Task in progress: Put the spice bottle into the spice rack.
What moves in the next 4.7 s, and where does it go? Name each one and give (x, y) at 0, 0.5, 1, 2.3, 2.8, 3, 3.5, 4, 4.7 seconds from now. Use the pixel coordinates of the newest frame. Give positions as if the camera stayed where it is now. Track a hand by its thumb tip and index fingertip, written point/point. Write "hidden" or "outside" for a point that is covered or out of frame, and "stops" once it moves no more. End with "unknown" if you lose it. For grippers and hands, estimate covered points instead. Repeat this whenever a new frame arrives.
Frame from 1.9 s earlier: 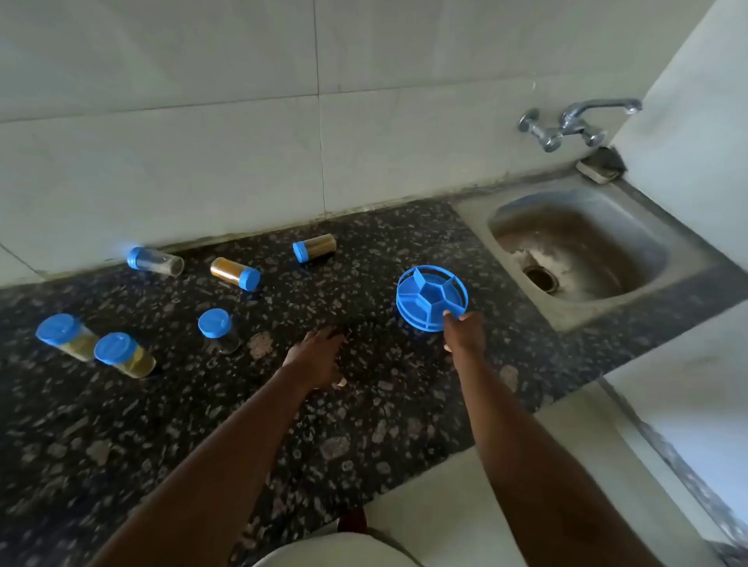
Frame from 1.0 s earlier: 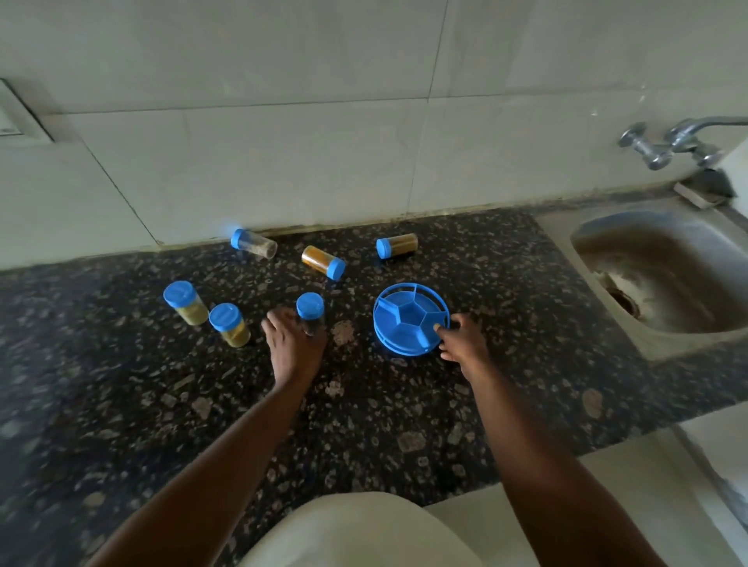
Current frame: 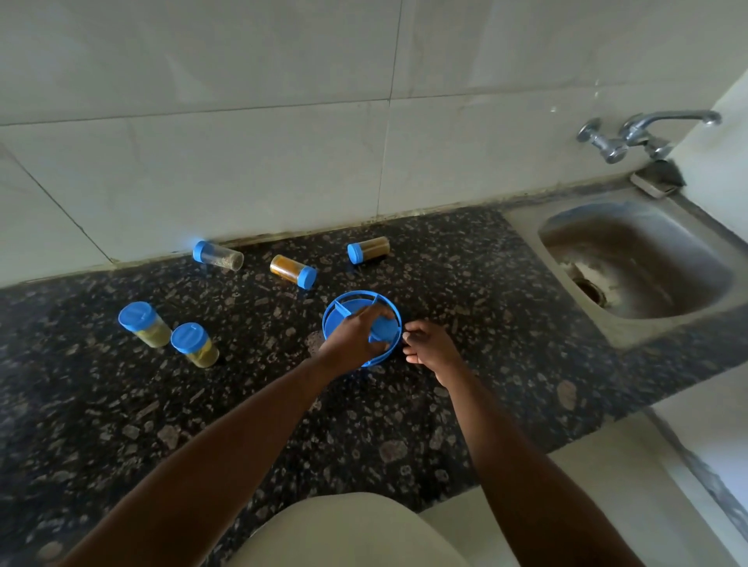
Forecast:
round blue spice rack: (361, 327) (328, 341) (304, 343) (353, 327) (375, 321) (374, 323) (396, 316) (395, 319) (375, 298)
blue-capped bottle of yellow spice: (195, 345) (195, 345) (194, 345) (390, 306) stops
blue-capped bottle of brown spice: (368, 250) (368, 250) (368, 250) (368, 250) (368, 250) (373, 245) (399, 244) (414, 266) (365, 251)
left hand: (387, 344)/(391, 314) (276, 358)/(272, 340) (208, 353)/(177, 321) (291, 336)/(297, 304) (358, 274)/(361, 246) (367, 267)/(370, 234) (398, 258)/(392, 241) (409, 290)/(420, 263) (307, 286)/(304, 256)
right hand: (407, 333)/(403, 329) (365, 336)/(362, 322) (337, 346)/(335, 337) (392, 323)/(391, 324) (413, 327)/(418, 313) (413, 326)/(416, 310) (432, 318)/(432, 305) (438, 334)/(434, 322) (407, 310)/(408, 295)

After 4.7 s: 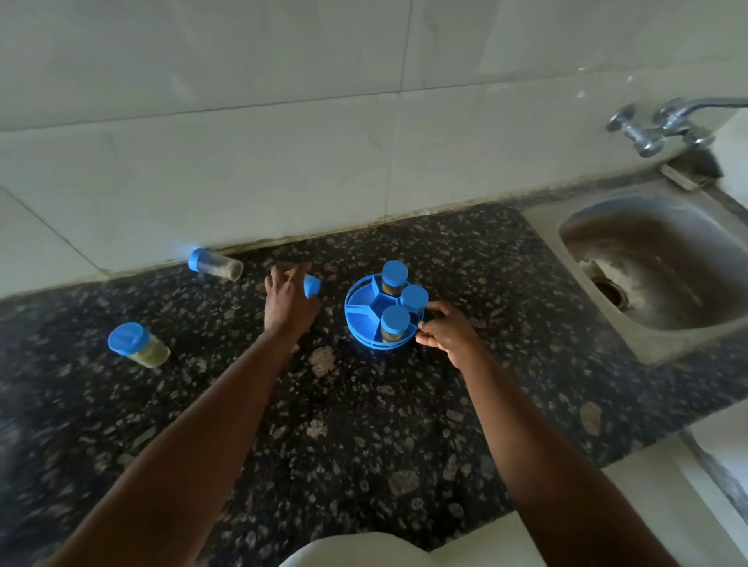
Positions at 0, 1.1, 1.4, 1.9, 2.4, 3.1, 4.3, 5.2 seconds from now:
round blue spice rack: (383, 312) (374, 330) (375, 331) (375, 331) (322, 326) (308, 316) (313, 330) (304, 337)
blue-capped bottle of orange spice: (299, 282) (343, 291) (364, 307) (373, 311) (310, 314) stops
blue-capped bottle of pale spice: (216, 264) (216, 264) (216, 264) (216, 264) (216, 264) (206, 260) (272, 297) (256, 330)
left hand: (310, 302)/(307, 268) (348, 295)/(338, 267) (363, 319)/(366, 283) (353, 328)/(355, 287) (239, 361)/(224, 325) (221, 255)/(180, 248) (284, 307)/(280, 274) (150, 367)/(89, 351)
right hand: (418, 326)/(420, 308) (416, 327)/(411, 312) (416, 340)/(414, 316) (408, 343)/(407, 320) (356, 335)/(357, 318) (345, 323)/(348, 315) (337, 350)/(344, 325) (343, 348)/(335, 334)

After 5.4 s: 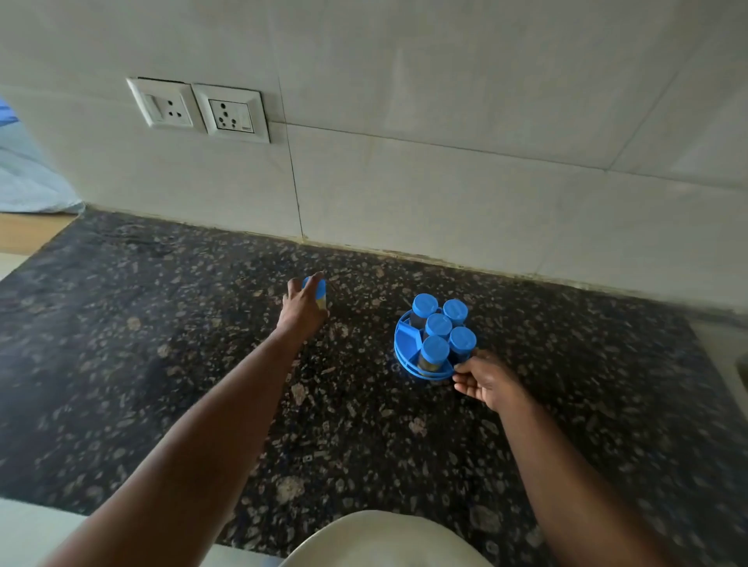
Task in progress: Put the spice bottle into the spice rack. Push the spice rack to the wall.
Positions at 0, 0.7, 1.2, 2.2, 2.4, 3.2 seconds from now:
round blue spice rack: (430, 345) (430, 347) (432, 347) (441, 356) (440, 357) (415, 295)
blue-capped bottle of yellow-green spice: (317, 292) (394, 317) (409, 327) (424, 357) stops
left hand: (323, 312)/(321, 277) (392, 312)/(389, 292) (410, 335)/(417, 304) (395, 345)/(401, 350) (403, 339)/(412, 339) (381, 293)/(392, 281)
right hand: (457, 372)/(454, 359) (456, 367)/(458, 359) (458, 367)/(459, 367) (484, 370)/(481, 362) (475, 371)/(472, 361) (448, 295)/(447, 286)

